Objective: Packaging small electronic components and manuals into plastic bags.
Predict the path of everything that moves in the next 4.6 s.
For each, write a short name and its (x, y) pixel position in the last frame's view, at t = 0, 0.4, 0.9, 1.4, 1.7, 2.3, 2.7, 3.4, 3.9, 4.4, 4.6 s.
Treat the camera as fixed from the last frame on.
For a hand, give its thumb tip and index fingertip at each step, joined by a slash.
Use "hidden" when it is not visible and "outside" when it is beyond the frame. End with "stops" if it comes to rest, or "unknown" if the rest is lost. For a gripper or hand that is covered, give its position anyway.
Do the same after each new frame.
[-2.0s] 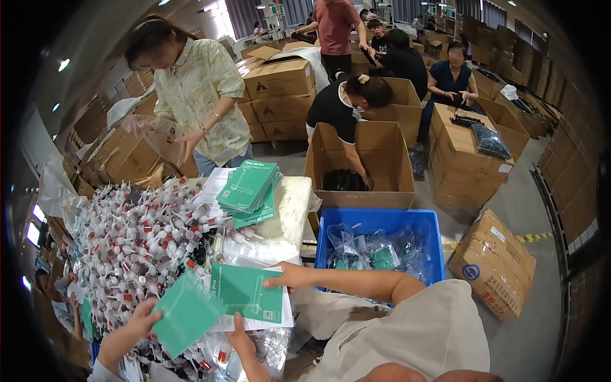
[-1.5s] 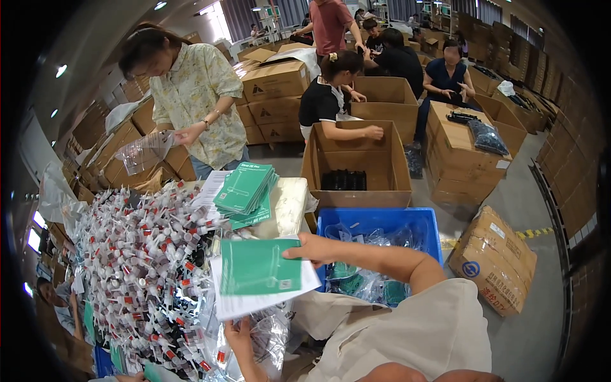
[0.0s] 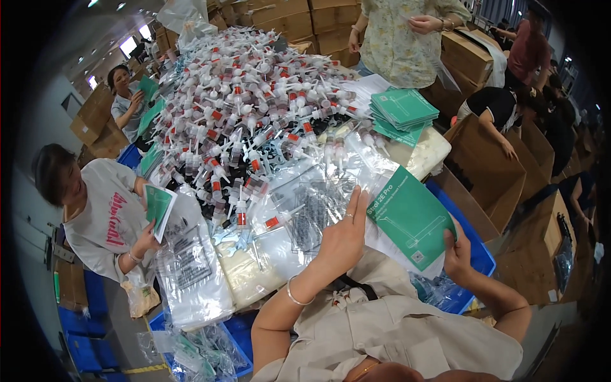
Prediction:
green manual with white sheet: (409, 218) (394, 248) (399, 228) (370, 231) (355, 217) (348, 195) (324, 209) (293, 207) stops
clear plastic bag: (329, 201) (329, 206) (339, 209) (336, 216) (328, 211) (321, 204) (306, 216) (298, 221) (301, 227) (297, 220) (296, 213)
small red-capped bottles: hidden hidden hidden hidden hidden hidden hidden (243, 227) (235, 218) (244, 184) (345, 177)
left hand: (351, 234)/(360, 196) (355, 232)/(370, 199) (362, 239)/(377, 207) (378, 244)/(391, 211) (373, 241)/(387, 204) (375, 235)/(381, 193) (365, 221)/(363, 182) (356, 212)/(344, 188) (356, 212)/(360, 202) (344, 210)/(342, 193) (342, 210)/(336, 186)
right hand: (445, 234)/(442, 217) (421, 248)/(411, 245) (423, 218)/(414, 214) (402, 234)/(396, 237) (387, 216)/(382, 216) (384, 200)/(378, 202) (360, 209)/(363, 217) (292, 216)/(284, 209) (244, 218)/(238, 217) (247, 196)/(237, 185) (341, 186)/(334, 184)

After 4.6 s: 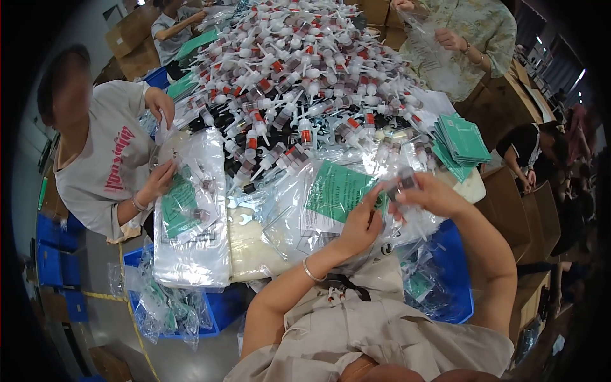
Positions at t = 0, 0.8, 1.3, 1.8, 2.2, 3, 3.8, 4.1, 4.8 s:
clear plastic bag: (329, 202) (319, 206) (330, 192) (334, 189) (335, 201) (336, 198) (335, 203) stops
small red-capped bottles: (401, 189) (339, 176) stops
small metal wrench and hex key: (256, 210) (256, 210) (242, 216) (233, 206) (389, 175) hidden hidden hidden hidden
left hand: (377, 217)/(380, 190) (379, 219)/(373, 194) (394, 219)/(382, 186) (393, 223)/(384, 186) (374, 211)/(377, 188) (368, 197)/(369, 157) (371, 208)/(377, 177) (375, 207)/(380, 178) (376, 208)/(381, 178)
right hand: (398, 199)/(389, 192) (339, 218)/(330, 213) (261, 230)/(260, 226) (248, 218)/(240, 209) (361, 151)/(351, 157) (363, 199)/(345, 184) (378, 130)/(378, 125) (384, 132)/(389, 121) (314, 110)/(309, 108)

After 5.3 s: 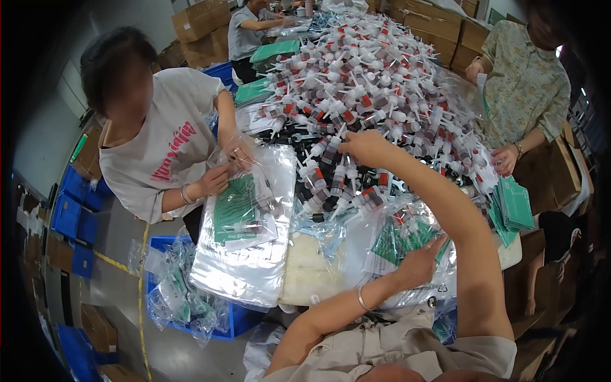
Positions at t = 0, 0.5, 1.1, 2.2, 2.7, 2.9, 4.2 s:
left hand: (431, 261)/(441, 235) (430, 263)/(442, 236) (431, 263)/(443, 237) (428, 254)/(433, 228) stops
right hand: (352, 153)/(344, 150) (393, 179)/(380, 167) (356, 182)/(339, 176) (345, 172)/(331, 165) (339, 186)/(323, 178) (369, 178)/(353, 162) (337, 171)/(322, 167)

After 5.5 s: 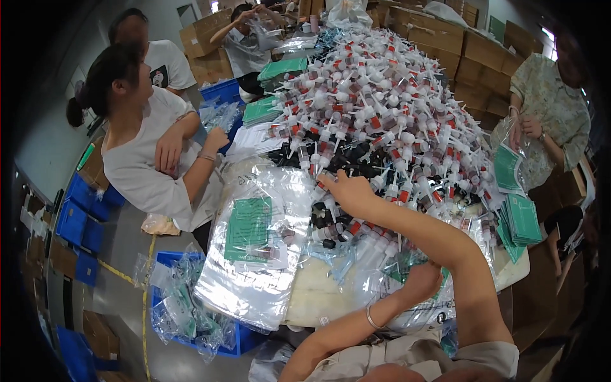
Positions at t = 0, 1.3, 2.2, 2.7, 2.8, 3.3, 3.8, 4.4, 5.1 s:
green manual with white sheet: (409, 267) (409, 267) (409, 267) (409, 267) (409, 267) (409, 267) (409, 267) (409, 267) (400, 237)
clear plastic bag: (401, 271) (405, 266) (401, 267) (396, 263) (399, 263) (404, 261) (403, 268) (394, 263) (383, 221)
small black plastic part: hidden hidden hidden hidden hidden (336, 147) (387, 153) (451, 250) hidden
left hand: (439, 273)/(437, 267) (442, 275)/(447, 257) (439, 274)/(445, 256) (437, 273)/(442, 261) (438, 272)/(445, 255) (442, 272)/(450, 254) (438, 271)/(447, 251) (440, 257)/(453, 227) (434, 206)/(460, 179)
right hand: (340, 193)/(322, 176) (348, 153)/(347, 144) (339, 162)/(339, 158) (341, 162)/(341, 158) (342, 161)/(342, 157) (342, 158)/(344, 157) (382, 162)/(388, 162) (450, 259)/(458, 260) (459, 225)/(462, 213)

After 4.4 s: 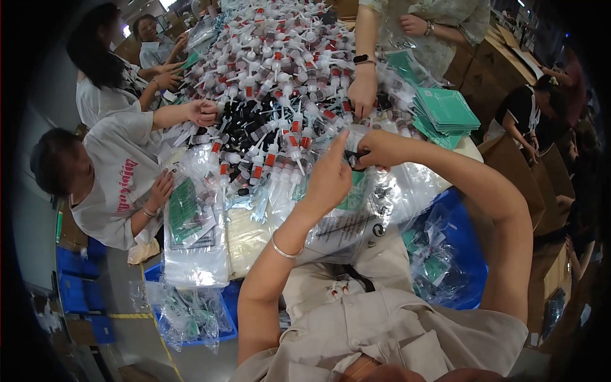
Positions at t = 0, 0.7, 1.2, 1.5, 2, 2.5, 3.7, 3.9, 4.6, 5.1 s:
green manual with white sheet: (347, 191) (305, 164) (307, 116) (460, 171) hidden hidden hidden hidden hidden hidden
clear plastic bag: (334, 196) (298, 159) (288, 88) (425, 147) (423, 259) (423, 259) hidden hidden hidden hidden
clear plastic bag: hidden (340, 191) (340, 191) (340, 191) (340, 191) (340, 191) (340, 191) (340, 191) (343, 199) (346, 209)
left hand: (341, 167)/(343, 134) (274, 116)/(291, 83) (352, 232)/(358, 205) (343, 203)/(346, 178) (346, 197)/(347, 179) (386, 206)/(378, 200) (368, 222)/(364, 202) (360, 218)/(359, 206) (349, 217)/(345, 212) (314, 221)/(322, 191)
right hand: (355, 165)/(368, 165) (316, 123)/(313, 111) (400, 29)/(395, 24) (521, 167)/(523, 154) (475, 263)/(474, 263) (443, 263)/(442, 253) (364, 210)/(371, 216) (360, 209)/(369, 213) (370, 217)/(378, 226) (395, 225)/(404, 228)

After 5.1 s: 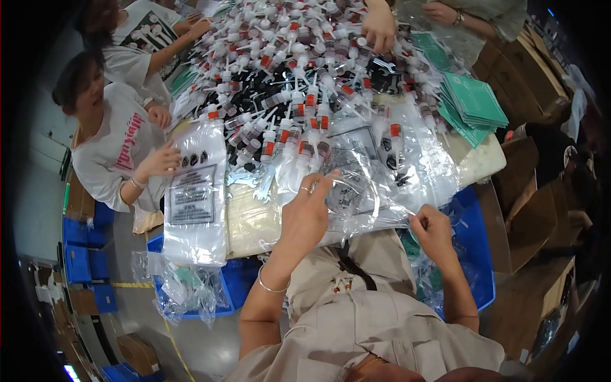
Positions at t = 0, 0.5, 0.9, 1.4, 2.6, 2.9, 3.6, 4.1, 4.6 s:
clear plastic bag: (358, 191) (350, 196) (353, 191) (345, 197) (331, 199) (325, 217) (328, 226) (330, 229) (332, 236)
green manual: (475, 97) (475, 97) (475, 97) (474, 94) (450, 88) (372, 176) (360, 178) stops
stack of green manuals: (473, 103) (473, 103) (473, 103) (473, 103) (473, 103) (473, 103) (466, 104) (475, 115) (480, 130)
left hand: (321, 202)/(333, 170) (323, 199)/(349, 176) (345, 186)/(366, 169) (343, 184)/(362, 170) (348, 165)/(361, 167) (345, 167)/(350, 172) (344, 171)/(348, 174) stops
right hand: (409, 216)/(419, 221) (384, 233)/(381, 222) (477, 127)/(479, 119) (472, 115)/(468, 105) (463, 126)/(465, 125) (418, 188)/(413, 175) (486, 101)/(480, 106) (496, 117)/(488, 120) (501, 123)/(495, 119)

